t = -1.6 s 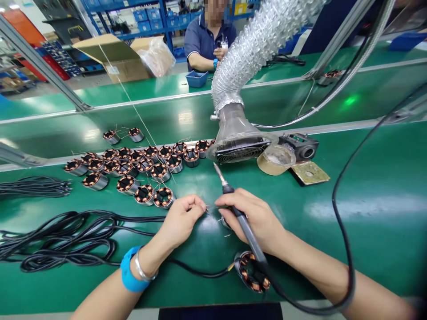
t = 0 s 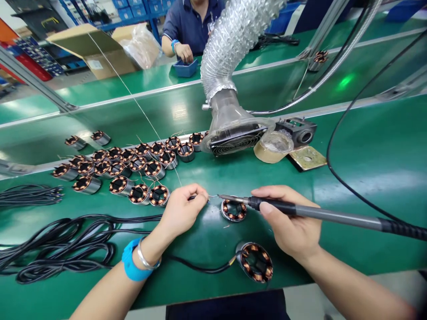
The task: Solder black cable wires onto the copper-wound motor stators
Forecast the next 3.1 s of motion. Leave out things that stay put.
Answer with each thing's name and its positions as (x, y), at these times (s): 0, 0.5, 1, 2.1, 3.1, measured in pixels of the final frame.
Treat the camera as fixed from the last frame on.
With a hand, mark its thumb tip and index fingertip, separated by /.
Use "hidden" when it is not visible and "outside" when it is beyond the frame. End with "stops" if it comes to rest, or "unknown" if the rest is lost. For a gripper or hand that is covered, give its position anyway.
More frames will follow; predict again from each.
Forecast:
soldering iron: (304, 211) (296, 211) (286, 247) (291, 237) (250, 218)
left hand: (206, 196)/(206, 203) (207, 195)/(206, 204) (206, 197)/(206, 205) (206, 198)/(206, 206) (209, 201)/(204, 214)
right hand: (260, 200)/(254, 196) (255, 203)/(250, 198) (249, 225)/(240, 216) (257, 219)/(249, 204) (226, 205)/(218, 198)

